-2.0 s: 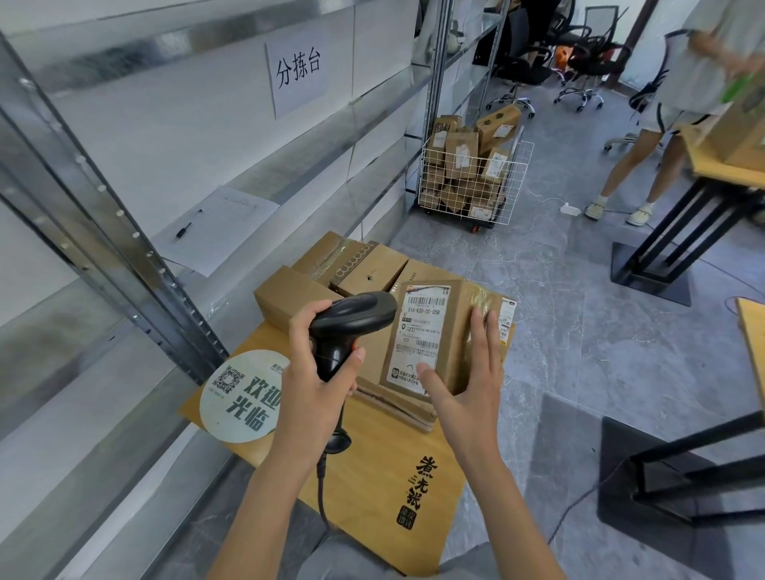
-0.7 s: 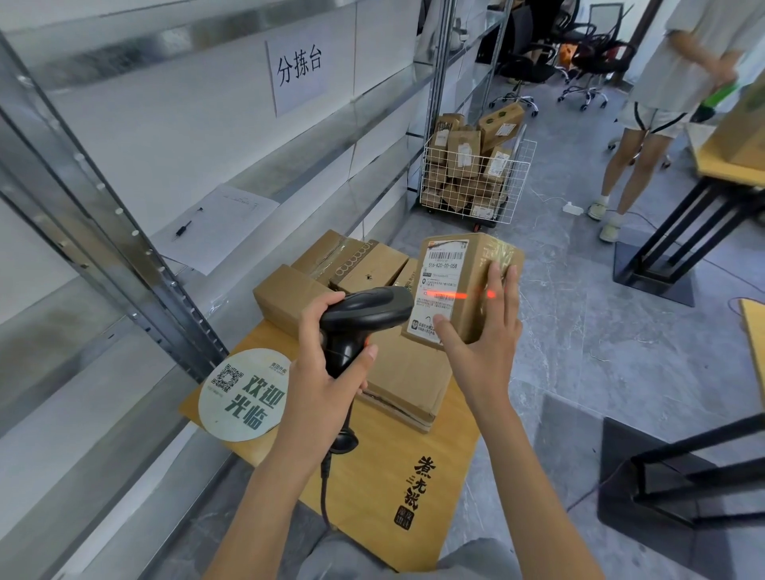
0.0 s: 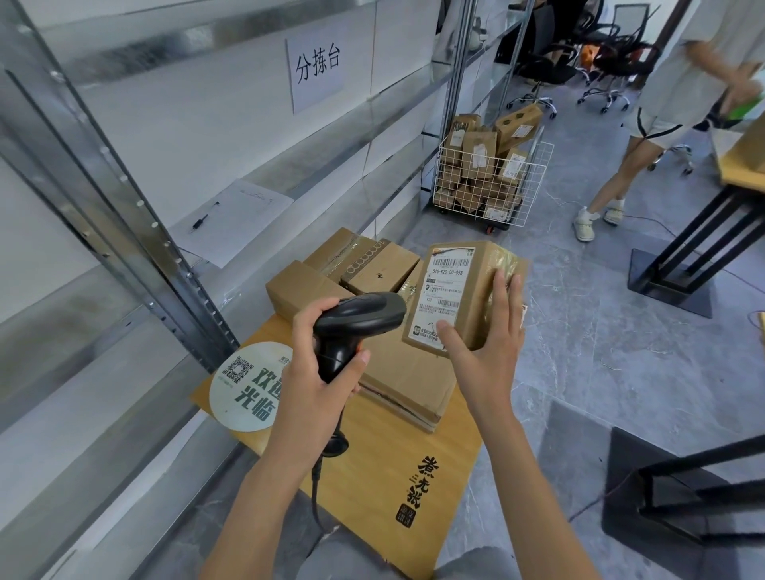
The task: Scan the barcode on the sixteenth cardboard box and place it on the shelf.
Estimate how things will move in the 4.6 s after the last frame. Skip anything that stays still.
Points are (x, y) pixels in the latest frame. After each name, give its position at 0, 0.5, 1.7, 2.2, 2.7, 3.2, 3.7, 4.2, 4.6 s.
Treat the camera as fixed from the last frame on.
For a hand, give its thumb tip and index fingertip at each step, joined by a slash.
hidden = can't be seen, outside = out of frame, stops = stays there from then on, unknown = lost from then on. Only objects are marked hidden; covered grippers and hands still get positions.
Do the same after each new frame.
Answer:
black handheld barcode scanner: (343, 334) (173, 366) hidden hidden hidden hidden hidden hidden hidden
small cardboard box with white label: (460, 299) (277, 330) hidden hidden hidden hidden hidden hidden hidden
left hand: (364, 352)/(340, 302) (207, 377)/(156, 337) unknown
right hand: (437, 320)/(498, 269) (316, 353)/(360, 282) unknown

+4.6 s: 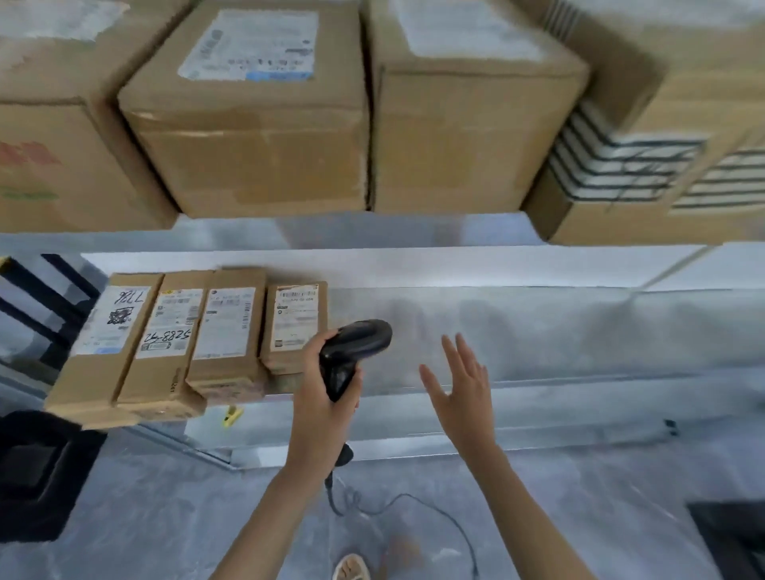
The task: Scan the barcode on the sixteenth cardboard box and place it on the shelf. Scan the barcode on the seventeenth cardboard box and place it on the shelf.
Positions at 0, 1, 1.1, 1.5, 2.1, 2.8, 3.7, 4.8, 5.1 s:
black handheld barcode scanner: (344, 354) outside outside outside outside outside outside outside outside
left hand: (357, 368)/(346, 335) outside outside outside outside outside outside outside outside
right hand: (421, 367)/(443, 336) outside outside outside outside outside outside outside outside

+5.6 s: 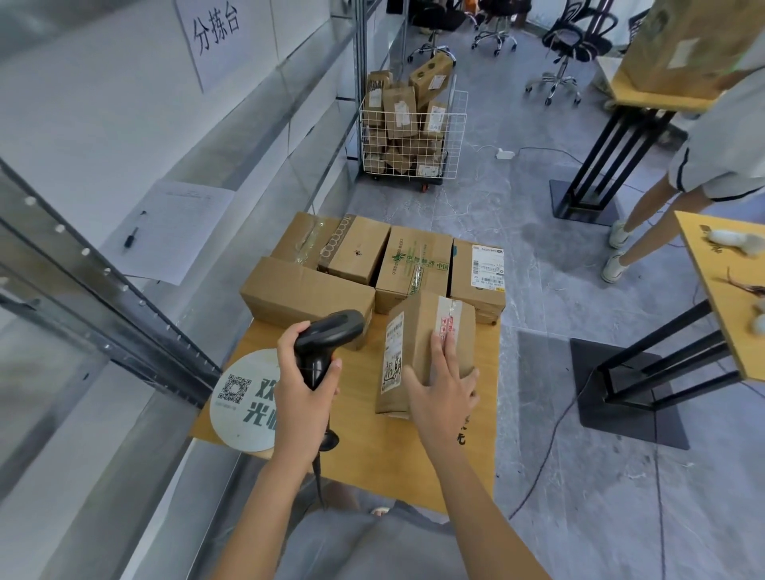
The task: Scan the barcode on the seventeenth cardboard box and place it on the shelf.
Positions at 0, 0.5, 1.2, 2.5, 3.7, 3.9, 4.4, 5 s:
black handheld barcode scanner: (319, 346) (291, 319) (281, 319) (281, 299) (260, 294) (259, 293) (300, 304) (317, 303)
cardboard box with handwriting on its label: (426, 354) (406, 307) (415, 298) (406, 294) (390, 289) (390, 288) (403, 278) (417, 275)
left hand: (338, 357)/(313, 322) (315, 330)/(281, 290) (310, 334)/(275, 287) (310, 313)/(271, 266) (288, 309)/(245, 263) (289, 307)/(247, 262) (325, 318)/(292, 271) (339, 316)/(311, 269)
right hand: (405, 365)/(437, 330) (406, 334)/(449, 285) (423, 328)/(467, 281) (411, 324)/(454, 271) (395, 319)/(436, 265) (395, 318)/(437, 264) (404, 307)/(445, 253) (413, 302)/(456, 254)

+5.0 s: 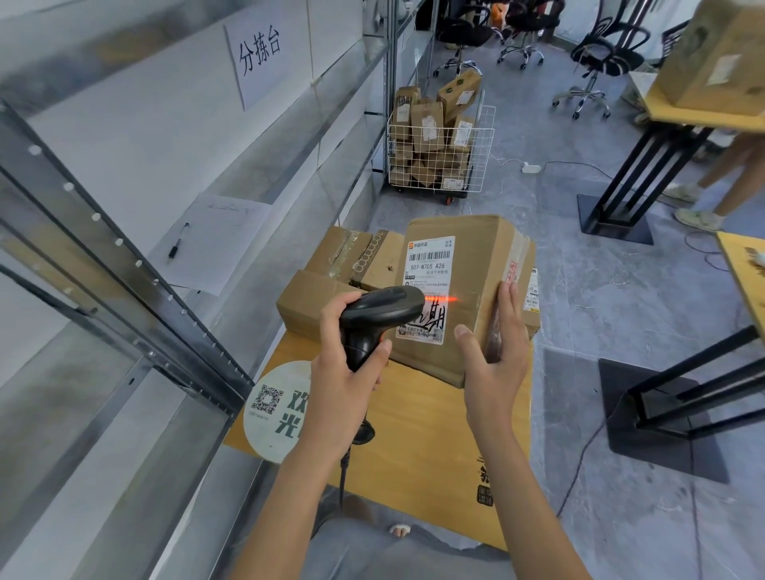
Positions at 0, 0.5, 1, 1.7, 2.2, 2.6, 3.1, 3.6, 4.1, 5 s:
black handheld barcode scanner: (367, 325) (364, 320) (366, 316) (327, 284) (323, 279) (317, 282) (149, 371) hidden hidden hidden
cardboard box with handwriting on its label: (460, 298) (459, 293) (458, 288) (446, 282) (448, 276) (444, 274) (240, 346) hidden hidden hidden
left hand: (386, 339)/(364, 293) (385, 335)/(361, 288) (385, 331)/(363, 285) (350, 299)/(317, 253) (347, 293)/(318, 248) (340, 297)/(310, 252) (184, 375)/(120, 345) unknown
right hand: (460, 327)/(505, 281) (458, 323)/(501, 278) (458, 319)/(504, 272) (450, 315)/(495, 267) (455, 309)/(500, 261) (450, 310)/(493, 260) (314, 361)/(330, 296) outside unknown

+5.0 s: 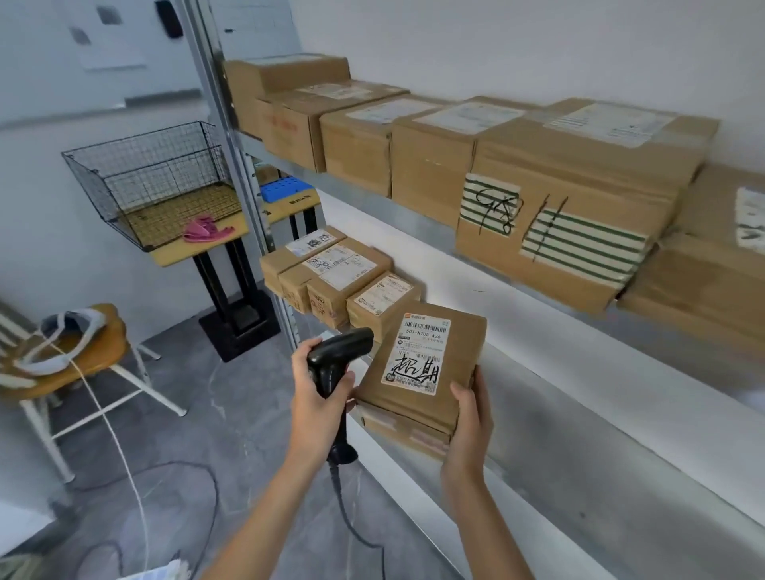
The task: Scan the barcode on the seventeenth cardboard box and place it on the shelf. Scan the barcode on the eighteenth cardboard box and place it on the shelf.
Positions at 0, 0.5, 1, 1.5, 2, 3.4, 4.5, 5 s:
black handheld barcode scanner: (330, 365) (348, 312) (359, 297) (368, 284) (499, 403) hidden hidden hidden
cardboard box with handwriting on its label: (423, 374) (399, 318) (391, 298) (398, 298) (402, 320) hidden hidden hidden
left hand: (348, 373)/(324, 339) (358, 323)/(343, 296) (368, 308)/(356, 283) (376, 297)/(367, 266) (496, 420)/(516, 384) unknown
right hand: (452, 386)/(467, 362) (431, 350)/(448, 338) (436, 344)/(445, 333) (444, 342)/(455, 344) (542, 481)/(590, 485) unknown

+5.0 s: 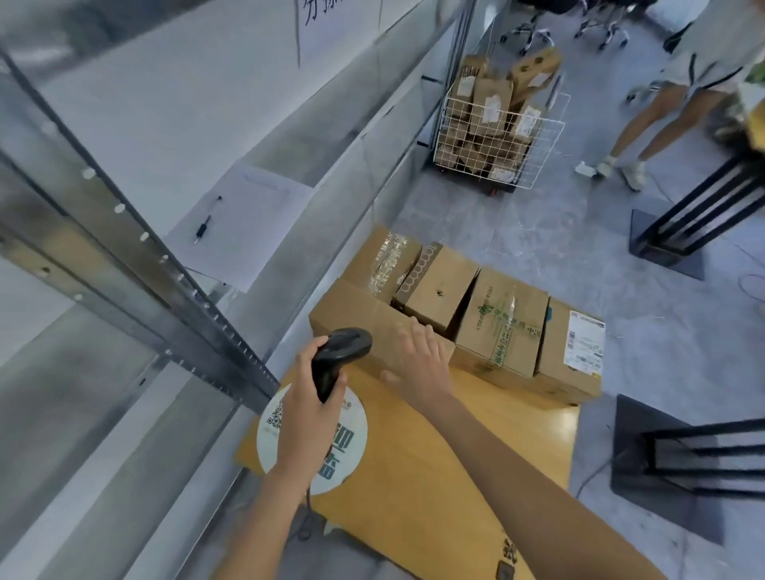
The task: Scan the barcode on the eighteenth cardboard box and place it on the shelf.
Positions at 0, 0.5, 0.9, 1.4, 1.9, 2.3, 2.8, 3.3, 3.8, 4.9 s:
black handheld barcode scanner: (333, 359) (310, 354) (307, 354) (285, 373) (283, 369) (296, 342) (319, 316) (317, 308) (314, 311) (326, 283)
long narrow cardboard box: (377, 329) (369, 356) (365, 412) (379, 402) (373, 397) (400, 368) (408, 364) (404, 362) (404, 364) (428, 331)
left hand: (345, 374)/(331, 341) (321, 370)/(308, 332) (320, 365)/(304, 334) (301, 384)/(281, 353) (302, 378)/(281, 348) (319, 352)/(295, 321) (340, 332)/(313, 293) (338, 326)/(312, 288) (336, 328)/(309, 292) (342, 305)/(331, 257)
right hand: (383, 369)/(399, 319) (356, 395)/(377, 344) (365, 414)/(394, 380) (339, 429)/(379, 377) (364, 414)/(397, 368) (397, 397)/(440, 344) (401, 395)/(449, 343) (395, 392)/(440, 340) (394, 395)/(438, 341) (432, 348)/(460, 287)

